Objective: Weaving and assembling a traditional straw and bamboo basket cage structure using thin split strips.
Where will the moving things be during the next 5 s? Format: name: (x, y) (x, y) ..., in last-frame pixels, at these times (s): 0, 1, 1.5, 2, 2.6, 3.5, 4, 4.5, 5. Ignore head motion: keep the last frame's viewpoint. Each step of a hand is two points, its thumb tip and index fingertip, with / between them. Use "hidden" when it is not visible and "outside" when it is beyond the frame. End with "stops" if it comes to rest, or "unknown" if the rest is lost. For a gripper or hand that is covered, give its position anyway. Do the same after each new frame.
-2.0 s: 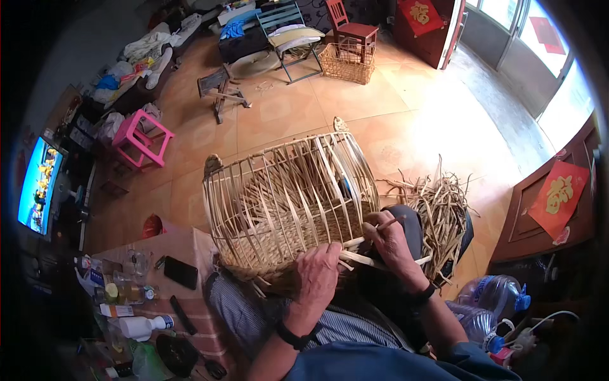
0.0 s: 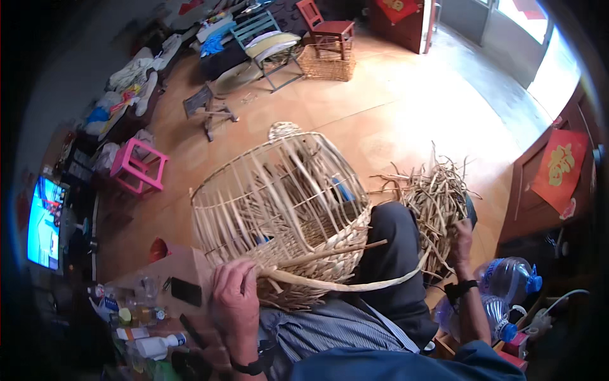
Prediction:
woven straw basket frame: (281, 219) (250, 234) (257, 229) (263, 226) (255, 230) (256, 233) (255, 231) (255, 233) (261, 231)
long straw strip: (352, 287) (294, 254) (300, 252) (313, 262) (315, 274) (353, 230) (306, 194) (298, 195) (301, 176)
left hand: (254, 271)/(253, 265) (278, 258)/(271, 240) (280, 265)/(277, 260) (280, 263)/(272, 250) (287, 275)/(291, 256) (297, 261)/(290, 255) (297, 261)/(289, 255) (299, 254)/(293, 253) (300, 252)/(300, 254)
right hand: (448, 230)/(448, 229) (291, 265)/(295, 247) (323, 249)/(312, 241) (332, 279)/(329, 262) (337, 288)/(341, 286) unknown

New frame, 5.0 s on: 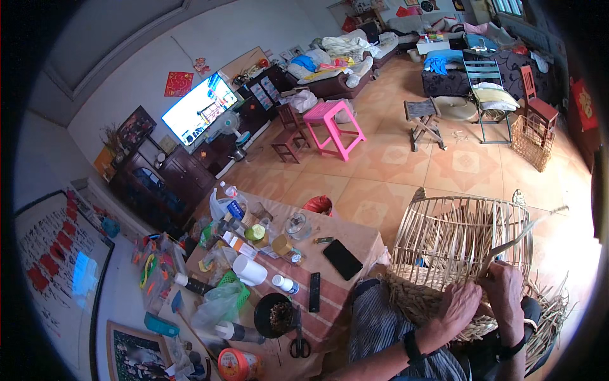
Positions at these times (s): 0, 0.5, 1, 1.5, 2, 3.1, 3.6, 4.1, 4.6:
woven straw basket frame: (461, 260) (460, 260) (460, 259) (460, 258) (461, 259) (461, 260) (476, 259) (476, 259) (469, 261)
long straw strip: (514, 240) (511, 241) (510, 236) (461, 225) (475, 224) (485, 273) (511, 301) (519, 318) (511, 311)
left hand: (473, 295)/(470, 296) (473, 294)/(474, 286) (478, 294)/(474, 289) (484, 289)/(477, 289) (482, 296)/(472, 297) (481, 293)/(469, 298) (474, 290)/(469, 285) (467, 301)/(480, 294) (465, 303)/(480, 292)
right hand: (483, 277)/(489, 279) (485, 283)/(490, 270) (492, 292)/(500, 289) (508, 275)/(514, 272) (484, 307)/(495, 297) (498, 325)/(492, 323) (529, 320)/(518, 321) (531, 338)/(509, 343) (494, 331)/(501, 328)

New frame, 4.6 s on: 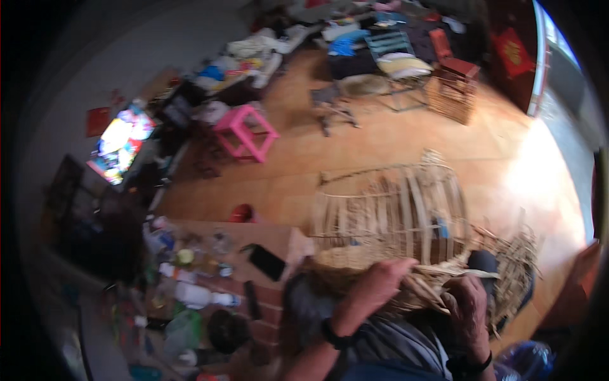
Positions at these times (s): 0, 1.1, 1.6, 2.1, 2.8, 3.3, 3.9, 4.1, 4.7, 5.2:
long straw strip: (457, 272) (424, 293) (430, 289) (478, 253) (440, 250) (440, 242) (443, 219) (438, 210) (438, 185) (342, 229)
left hand: (399, 276)/(413, 261) (408, 267)/(415, 263) (409, 288)/(417, 263) (419, 274)/(415, 262) (412, 273)/(409, 270) (412, 267)/(406, 263) (409, 270)/(410, 266) (414, 273)/(412, 269) (416, 268)/(414, 270) (416, 266)/(417, 261)
right hand: (444, 296)/(452, 292) (443, 264)/(453, 258) (445, 308)/(450, 298) (534, 260)/(525, 264) (433, 269)/(429, 257) (424, 267)/(424, 247) (420, 252)/(418, 244) (424, 247)/(426, 244) (429, 245)/(431, 242) (432, 249)/(435, 238)

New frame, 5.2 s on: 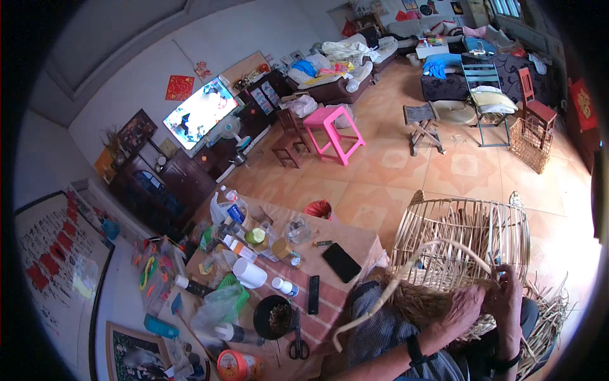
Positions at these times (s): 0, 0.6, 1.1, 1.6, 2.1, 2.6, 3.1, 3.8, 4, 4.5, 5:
long straw strip: (423, 248) (448, 274) (451, 251) (452, 261) (446, 267) (446, 264) (441, 263) (516, 307) (513, 313) (523, 315) (534, 306)
left hand: (476, 299)/(478, 295) (486, 294)/(480, 294) (487, 296)/(479, 296) (480, 305)/(465, 310) (469, 293)/(456, 297) (465, 291)/(461, 288) (468, 293)/(463, 290) (467, 293)/(461, 292) (465, 298)/(461, 294) (459, 299)/(470, 288) (461, 291)/(467, 283)
right hand: (494, 286)/(499, 276) (510, 279)/(521, 274) (505, 306)/(511, 297) (487, 312)/(491, 316) (488, 307)/(491, 312) (477, 301)/(484, 297) (526, 300)/(527, 296) (558, 307)/(552, 315) (540, 313)/(536, 324) (481, 314)/(485, 305) (489, 303)/(494, 299)

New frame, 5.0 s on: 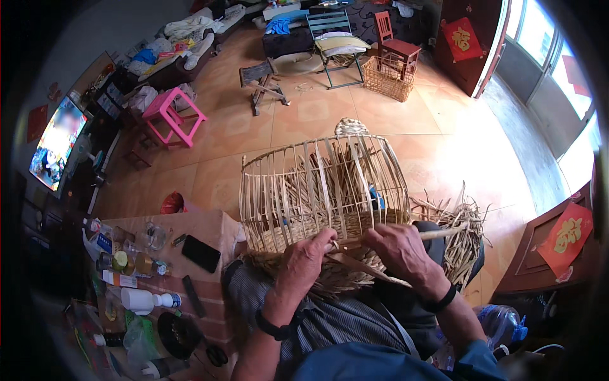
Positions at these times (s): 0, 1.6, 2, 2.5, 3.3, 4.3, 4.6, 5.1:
woven straw basket frame: (324, 210) (313, 217) (311, 216) (313, 216) (313, 217) (316, 214) stops
long straw strip: (433, 234) (382, 287) (380, 286) (388, 272) (387, 252) (296, 240) (332, 190) (347, 213)
left hand: (329, 244)/(333, 234) (337, 259)/(345, 245) (336, 258)/(344, 247) (340, 257)/(347, 248) (348, 264)/(342, 235) (341, 258)/(343, 243) (347, 262)/(351, 240) (346, 270)/(347, 252)
right hand: (371, 247)/(374, 240) (371, 262)/(370, 247) (353, 263)/(351, 253) (359, 264)/(363, 258) (351, 224)/(348, 221) (359, 234)/(358, 217) (389, 245)/(399, 234) (398, 208)/(391, 213)

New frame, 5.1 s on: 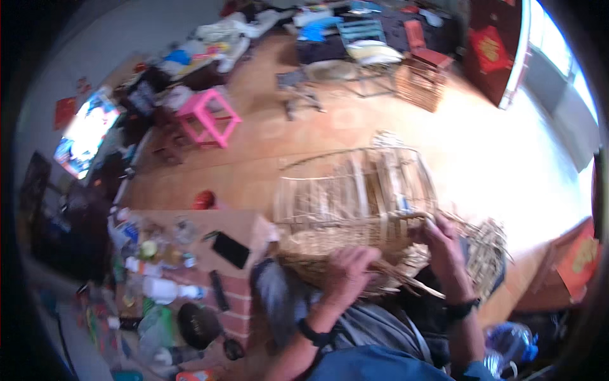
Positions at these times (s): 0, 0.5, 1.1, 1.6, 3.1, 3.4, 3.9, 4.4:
long straw strip: (381, 219) (375, 226) (370, 224) (374, 233) (427, 253) (421, 266) (438, 247) (422, 209)
left hand: (374, 275)/(377, 257) (366, 280)/(371, 254) (346, 278)/(343, 258) (374, 261)/(384, 250) (380, 263)/(382, 253) (379, 260)/(381, 254) (384, 257)/(384, 252) (393, 261)/(386, 238)
right hand: (429, 217)/(422, 222) (422, 251)/(422, 266) (408, 250)/(410, 267) (412, 260)/(402, 268) (418, 272)/(418, 258) (401, 289)/(402, 273) (412, 247)/(407, 243) (412, 215)/(408, 219)

